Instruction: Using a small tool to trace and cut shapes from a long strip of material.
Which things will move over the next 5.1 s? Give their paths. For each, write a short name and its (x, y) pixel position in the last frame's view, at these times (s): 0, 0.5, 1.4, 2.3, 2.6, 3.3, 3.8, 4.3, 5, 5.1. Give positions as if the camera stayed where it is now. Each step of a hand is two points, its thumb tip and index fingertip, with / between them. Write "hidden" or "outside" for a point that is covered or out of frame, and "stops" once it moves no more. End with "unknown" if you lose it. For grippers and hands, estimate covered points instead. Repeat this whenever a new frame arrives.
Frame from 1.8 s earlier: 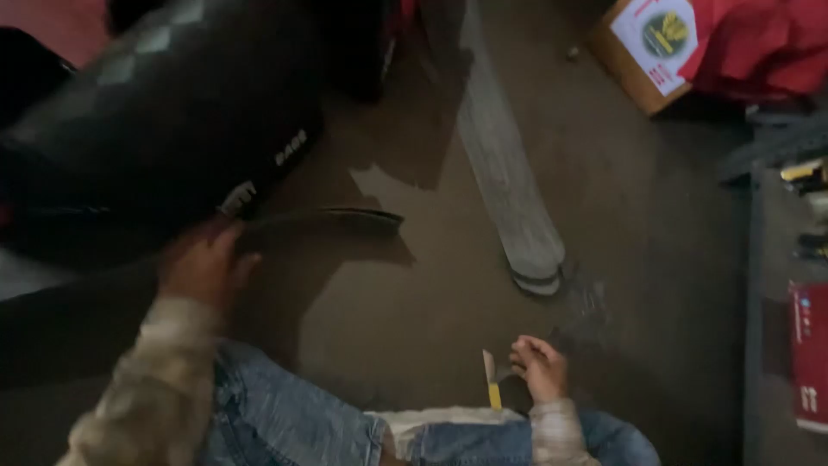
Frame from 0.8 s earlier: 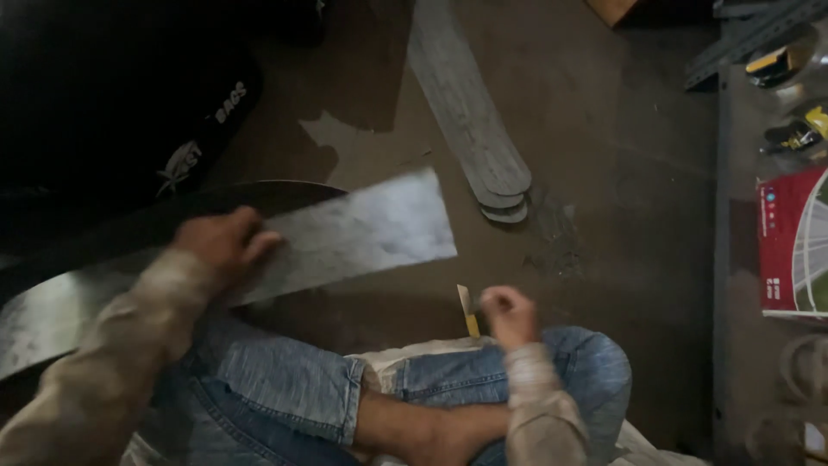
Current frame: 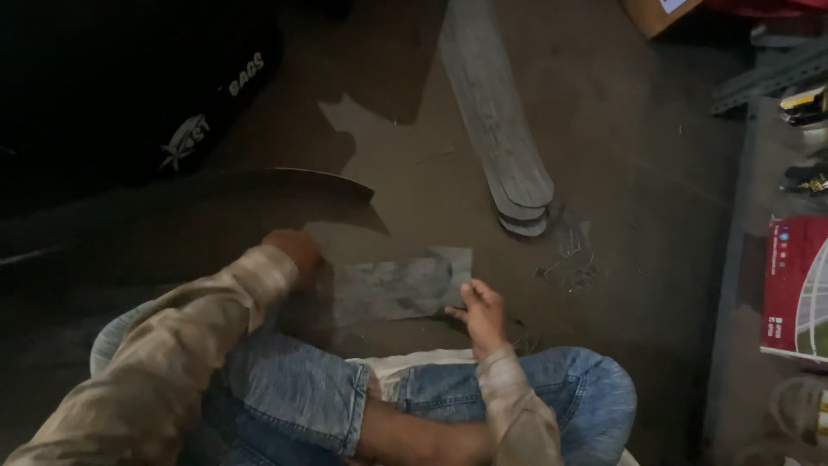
long grey wood-grain strip: (259, 295) (265, 303) (273, 305) (287, 301) (291, 300) (294, 301) (293, 303) (278, 304) stops
grey curved-notch template piece: (453, 274) (436, 290) (434, 289) (432, 288) (429, 290) (571, 285) (612, 303) (656, 322) stops
grey curved-notch template piece: (559, 274) (559, 274) (559, 274) (559, 274) (559, 274) (559, 273) (560, 271) (474, 270) (441, 293) (440, 293)
left hand: (309, 279)/(304, 268) (390, 314)/(393, 267) (413, 324)/(405, 265) (412, 326)/(406, 267) (409, 327)/(404, 266) (410, 324)/(398, 265) (410, 326)/(399, 266) stops
right hand: (465, 285)/(457, 282) (444, 300)/(450, 301) (445, 298)/(452, 298) (445, 299)/(447, 300) (439, 301)/(444, 301) (591, 300)/(589, 294) (560, 278)/(580, 252) (496, 300)/(495, 296) (454, 316)/(455, 314) (453, 315)/(455, 313)

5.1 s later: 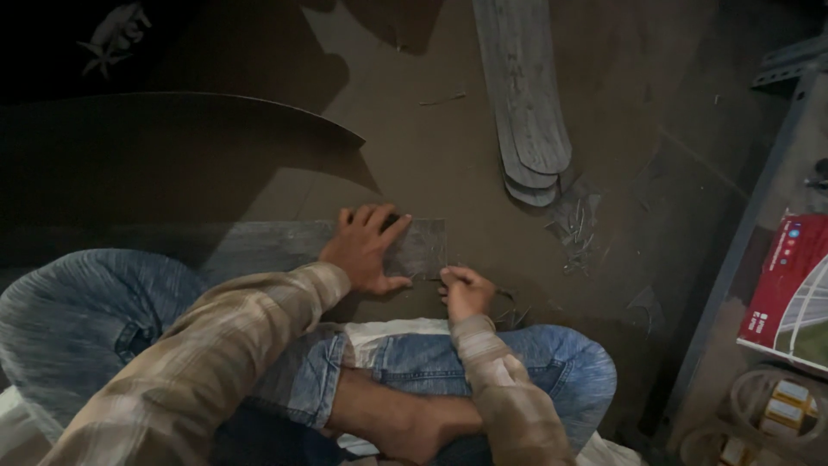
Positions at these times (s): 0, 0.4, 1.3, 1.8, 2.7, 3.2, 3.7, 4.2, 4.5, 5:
long grey wood-grain strip: (246, 251) (248, 252) (264, 242) (256, 240) (229, 232) stops
thin crescent-shaped grey offcut: (507, 296) (507, 296) (507, 296) (507, 296) (494, 291) (491, 279) (488, 266) (495, 263) stops
left hand: (404, 287)/(402, 217) (402, 286)/(401, 217) (405, 281)/(404, 217) (406, 274)/(405, 215) (427, 235)/(479, 150) (422, 236)/(470, 147) (428, 238)/(477, 145) (452, 198)/(477, 145) stops
right hand: (444, 272)/(445, 269) (439, 272)/(443, 268) (442, 271)/(449, 247) (434, 277)/(442, 240) (510, 303)/(516, 294) (469, 295)/(476, 292) (464, 281)/(475, 279) (426, 253)/(426, 243) (428, 250)/(428, 241) (426, 253)/(430, 252)

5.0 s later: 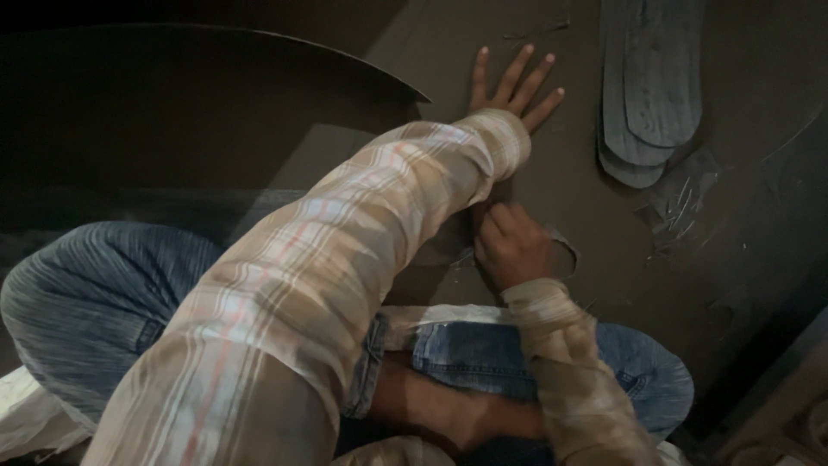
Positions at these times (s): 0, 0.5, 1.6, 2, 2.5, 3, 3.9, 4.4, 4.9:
yellow-handled cutter blade: hidden hidden (483, 266) (473, 260) (459, 257) (487, 222) hidden hidden (493, 213)
left hand: (522, 159)/(559, 86) (519, 163)/(557, 88) (523, 197)/(556, 89) (542, 153)/(554, 93) (528, 166)/(553, 93) (503, 189)/(561, 93) (528, 155)/(561, 87) (538, 148)/(561, 85) (529, 152)/(562, 79)
right hand: (481, 228)/(488, 230) (487, 239)/(482, 220) (471, 259)/(475, 252) (463, 258)/(467, 254) (461, 258)/(467, 255) (488, 230)/(490, 218) (485, 227)/(485, 217) (491, 240)/(485, 218) (490, 242)/(487, 215)

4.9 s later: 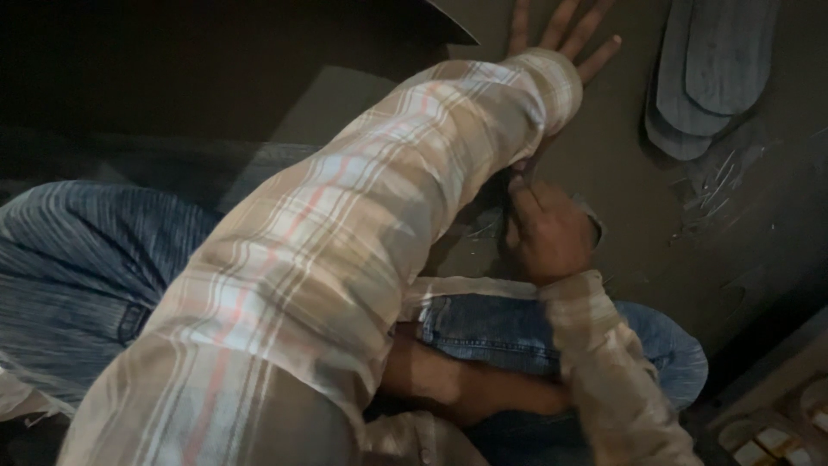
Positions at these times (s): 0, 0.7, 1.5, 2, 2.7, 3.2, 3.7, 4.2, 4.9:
long grey wood-grain strip: (243, 166) (243, 166) (243, 166) (243, 166) (243, 166) (243, 166) (243, 166) (243, 166) (291, 166)
yellow-handled cutter blade: (520, 183) (512, 213) (510, 224) (511, 226) (506, 237) (501, 240) (493, 246) (645, 189) hidden
left hand: (564, 113)/(620, 25) (575, 101)/(619, 23) (571, 137)/(611, 7) unknown
right hand: (513, 215)/(514, 185) (513, 215)/(515, 203) (506, 217)/(511, 211) (502, 220)/(506, 229) (497, 237)/(498, 242) (488, 243)/(490, 243) (489, 238)/(493, 237) (667, 175)/(664, 168) (524, 163)/(525, 152)

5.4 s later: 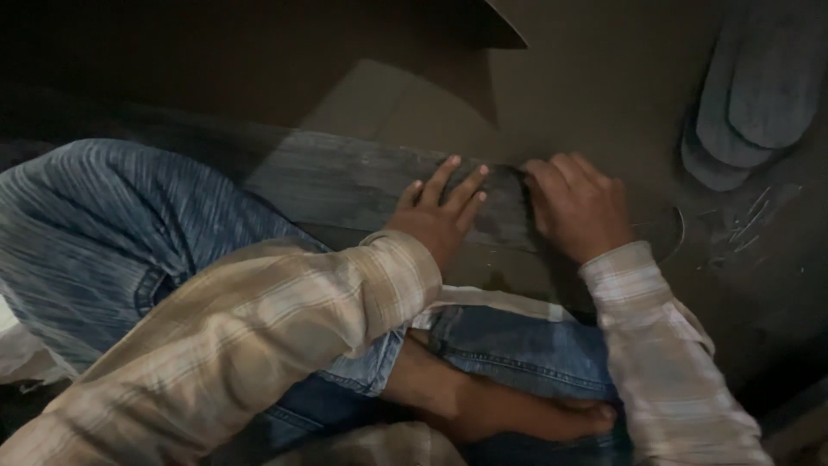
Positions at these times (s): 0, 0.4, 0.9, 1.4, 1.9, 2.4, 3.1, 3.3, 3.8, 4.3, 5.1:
long grey wood-grain strip: (291, 171) (286, 172) (291, 174) (291, 174) (293, 175) (294, 172) (301, 175) (302, 175) (302, 178) (308, 178) (301, 174)
left hand: (441, 255)/(482, 191) (443, 254)/(481, 192) (446, 250)/(486, 192) (447, 247)/(483, 192) (451, 246)/(486, 190) (448, 246)/(483, 190) (455, 243)/(486, 185) (456, 239)/(487, 184) (456, 244)/(488, 187) (462, 236)/(489, 185) (469, 228)/(498, 180)
right hand: (533, 183)/(531, 166) (535, 187)/(526, 165) (535, 182)/(528, 163) (540, 204)/(521, 162) (540, 201)/(527, 165) (545, 208)/(535, 175) (547, 213)/(546, 188) (549, 215)/(547, 194) (543, 220)/(546, 201) (541, 223)/(543, 220) (535, 232)/(543, 222)

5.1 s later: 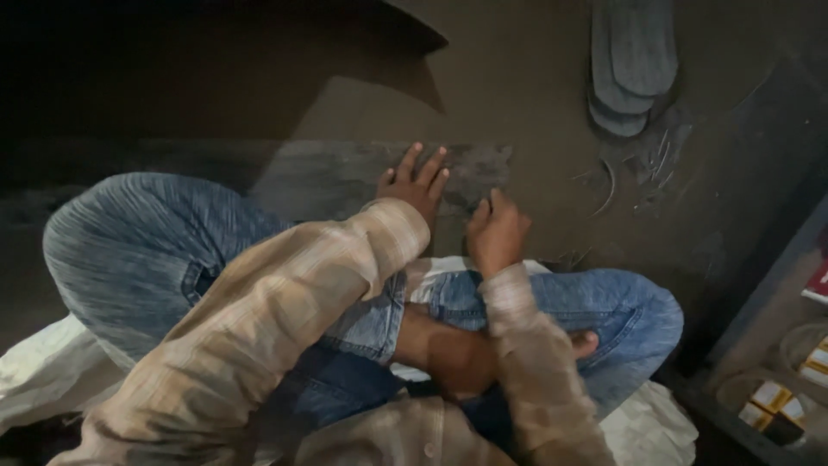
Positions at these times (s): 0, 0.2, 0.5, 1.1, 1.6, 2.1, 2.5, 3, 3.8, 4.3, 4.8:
long grey wood-grain strip: (278, 179) (275, 185) (304, 183) (321, 213) (270, 243) (257, 242) (260, 242) (263, 230) (268, 231) (277, 225) (285, 242)
left hand: (429, 212)/(446, 169) (435, 196)/(442, 161) (437, 225)/(447, 152) (502, 270)/(503, 250) (467, 348)/(474, 330) (447, 374)/(462, 356) (453, 355)/(459, 333) (447, 354)/(448, 339) (453, 331)/(459, 314) stops
right hand: (484, 205)/(489, 196) (526, 206)/(539, 196) (553, 216)/(562, 205) (556, 288)/(574, 268) (468, 372)/(528, 333) (463, 389)/(490, 373) (453, 373)/(479, 348) (461, 354)/(473, 341) (446, 350)/(476, 320) (452, 345)/(497, 323) (497, 362)/(524, 321)

